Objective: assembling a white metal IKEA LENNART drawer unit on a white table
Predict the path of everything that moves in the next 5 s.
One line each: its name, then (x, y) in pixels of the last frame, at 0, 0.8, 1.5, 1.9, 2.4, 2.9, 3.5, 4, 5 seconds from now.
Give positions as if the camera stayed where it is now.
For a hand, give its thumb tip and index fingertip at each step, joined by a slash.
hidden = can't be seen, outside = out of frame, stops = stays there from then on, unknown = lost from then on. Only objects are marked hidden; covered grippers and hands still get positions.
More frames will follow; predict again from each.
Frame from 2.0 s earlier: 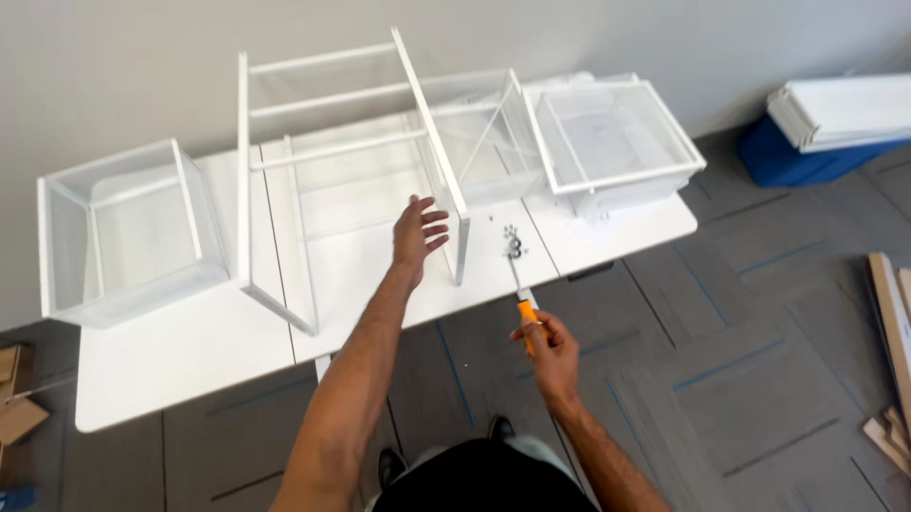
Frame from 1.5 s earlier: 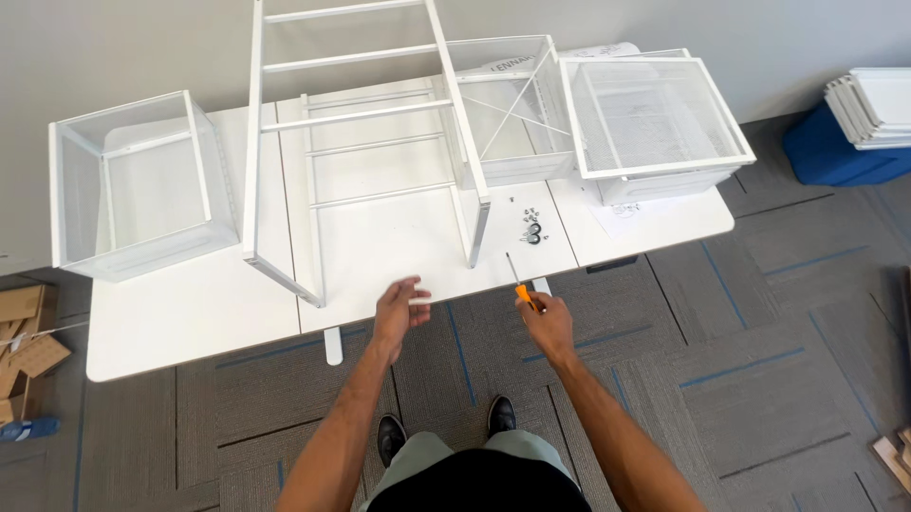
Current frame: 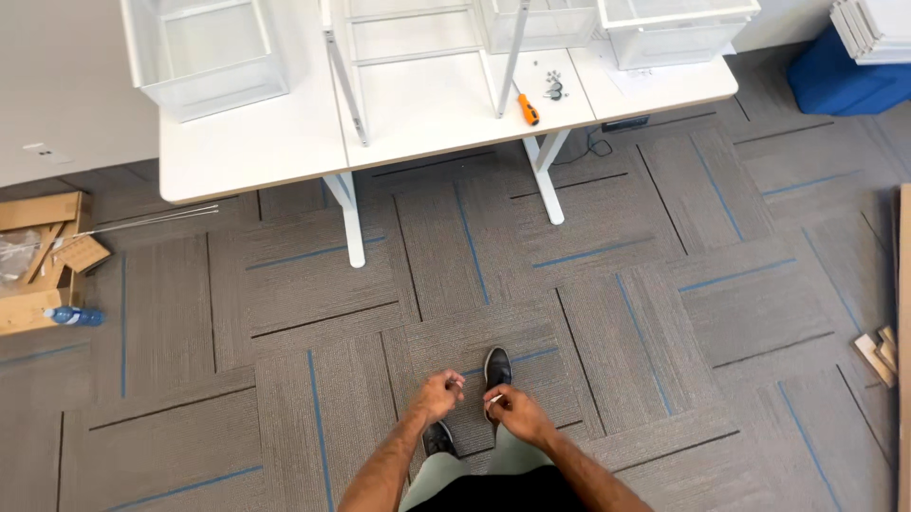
orange-handled screwdriver: (525, 105) (525, 105) (525, 105) (525, 105) (525, 105) (525, 105) (543, 125) (601, 161) (610, 174)
small metal screw: hidden hidden (465, 158) (478, 176) (499, 206) (530, 249) (539, 207) (549, 158) (555, 160)
left hand: (461, 380)/(465, 384) (502, 306)/(508, 308) (458, 180)/(454, 172) (482, 162)/(479, 154) (510, 217)/(505, 220) (528, 255)/(530, 253) (495, 169)/(495, 166) (543, 166)/(541, 157) (541, 168)/(556, 159)
right hand: (487, 403)/(484, 401) (517, 310)/(512, 307) (523, 279)/(530, 271) (523, 277)/(532, 275) (545, 251)/(545, 245) (568, 154)/(568, 161) (537, 159)/(542, 161) (593, 191)/(584, 190) (598, 198)/(587, 197)

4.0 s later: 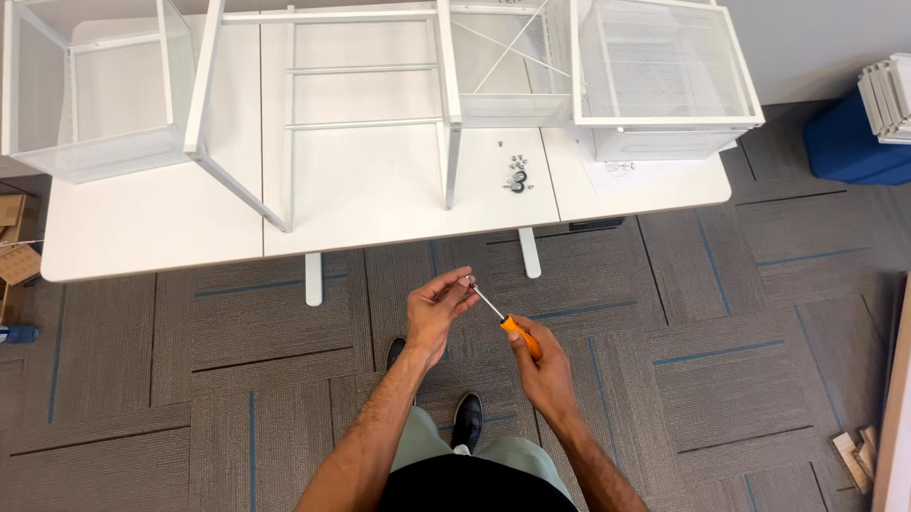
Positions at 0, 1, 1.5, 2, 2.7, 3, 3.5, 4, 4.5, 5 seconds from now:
orange-handled screwdriver: (510, 326) (514, 351) (500, 342) (493, 346) (489, 254) (470, 205) (463, 190) stops
small metal screw: (471, 282) (471, 294) (460, 279) (462, 274) (470, 178) (458, 141) (454, 133) stops
left hand: (468, 284)/(469, 269) (462, 292)/(479, 283) (456, 276)/(460, 259) (465, 287)/(461, 250) (428, 123)/(430, 117) (457, 95)/(461, 98) (461, 99)/(468, 97) stops
right hand: (514, 332)/(511, 317) (517, 345)/(511, 331) (503, 335)/(499, 318) (506, 336)/(492, 320) (487, 265)/(491, 247) (470, 228)/(478, 214) (464, 216)/(475, 205) (465, 219)/(475, 208) (471, 213)/(463, 204) (464, 221)/(464, 216)

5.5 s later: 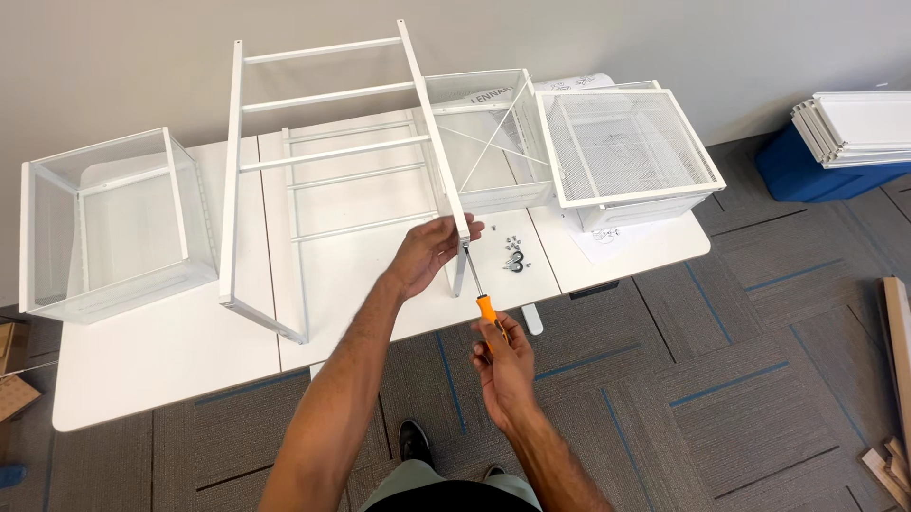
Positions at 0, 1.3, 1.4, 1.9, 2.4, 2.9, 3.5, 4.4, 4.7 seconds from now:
left hand: (455, 223)/(469, 221) (466, 270)/(469, 256) (466, 270)/(468, 257) (462, 265)/(463, 251) (458, 258)/(465, 248) (459, 258)/(462, 256) (457, 257)/(462, 254) (470, 252)/(468, 244) (470, 255)/(466, 237)
right hand: (483, 325)/(491, 317) (483, 327)/(496, 319) (489, 326)/(493, 319) (483, 321)/(487, 327) (507, 292)/(487, 313) (489, 298)/(492, 296) (483, 296)/(495, 289) (493, 284)/(495, 289) (490, 281)/(470, 287)

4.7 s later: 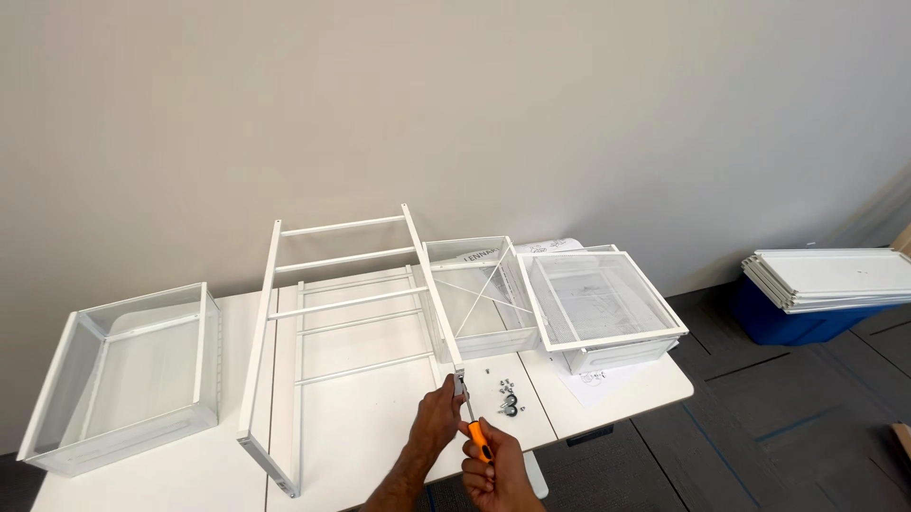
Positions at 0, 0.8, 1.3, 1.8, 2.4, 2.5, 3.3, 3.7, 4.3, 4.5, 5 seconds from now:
orange-handled screwdriver: (475, 430) (476, 429) (478, 427) (488, 422) (491, 432) (486, 424) (491, 426) (483, 436) (546, 477) (560, 462) (557, 462)
left hand: (462, 393)/(459, 377) (458, 400)/(458, 379) (458, 402)/(459, 384) (461, 400)/(460, 380) (461, 402)/(462, 384) (461, 403)/(462, 384) (460, 403)/(461, 385) (456, 405)/(461, 392) (453, 449)/(444, 435) (484, 453)/(488, 442) (490, 415)/(500, 401)
right hand: (481, 417)/(462, 424) (472, 425)/(468, 435) (485, 421)/(465, 434) (485, 423)/(494, 424) (482, 430)/(488, 428) (481, 431)/(489, 426) (488, 434)/(495, 430) (487, 422)/(472, 439) (552, 479)/(540, 476) (560, 465)/(556, 463) (560, 462)/(554, 463)

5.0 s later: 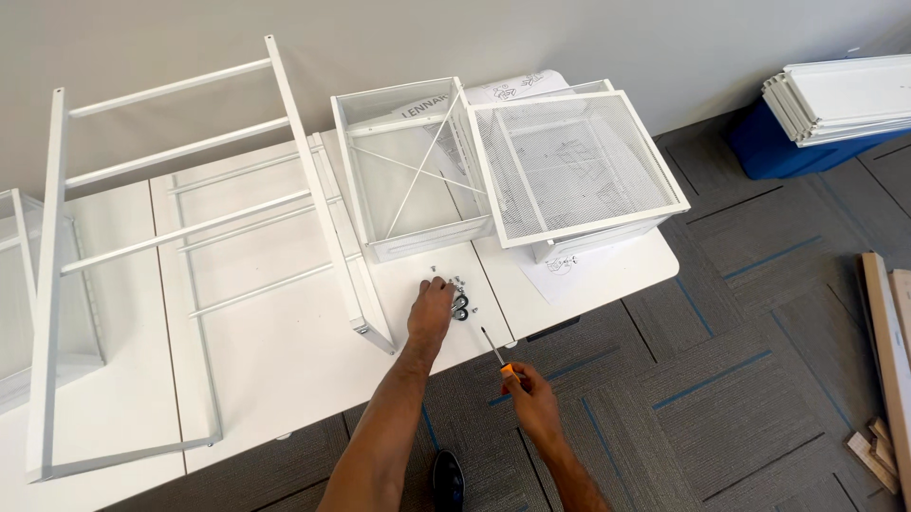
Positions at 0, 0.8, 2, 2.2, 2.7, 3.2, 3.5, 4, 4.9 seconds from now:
orange-handled screwdriver: (505, 368) (395, 508) outside outside outside outside outside outside outside
small metal screw: hidden (341, 452) (96, 510) (107, 482) (78, 486) (68, 468) (63, 470) (77, 456) (79, 461)
left hand: (440, 307)/(451, 291) (334, 456)/(347, 444) (33, 446)/(57, 417) (40, 386)/(94, 362) (62, 401)/(94, 378) (73, 401)/(100, 375) (72, 398)/(80, 397) (63, 402)/(93, 377) (61, 410)/(90, 378)
right hand: (508, 372)/(503, 367) outside/(395, 490) outside outside outside outside outside outside outside

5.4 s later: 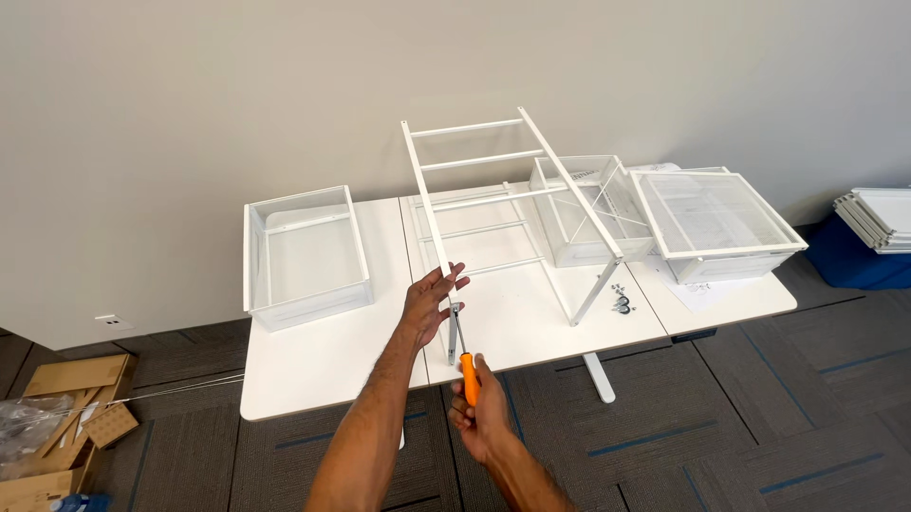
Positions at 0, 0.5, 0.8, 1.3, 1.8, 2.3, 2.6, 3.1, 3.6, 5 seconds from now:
orange-handled screwdriver: (467, 364) (469, 361) (469, 360) (477, 361) (472, 360) (468, 362) (478, 357) (465, 364) (469, 346) (470, 367)
right hand: (473, 359)/(454, 363) (481, 359)/(456, 365) (464, 370)/(466, 370) (470, 368)/(475, 376) (465, 367)/(479, 361) (478, 359)/(457, 363) (472, 362)/(482, 357) (467, 353)/(456, 360) stops

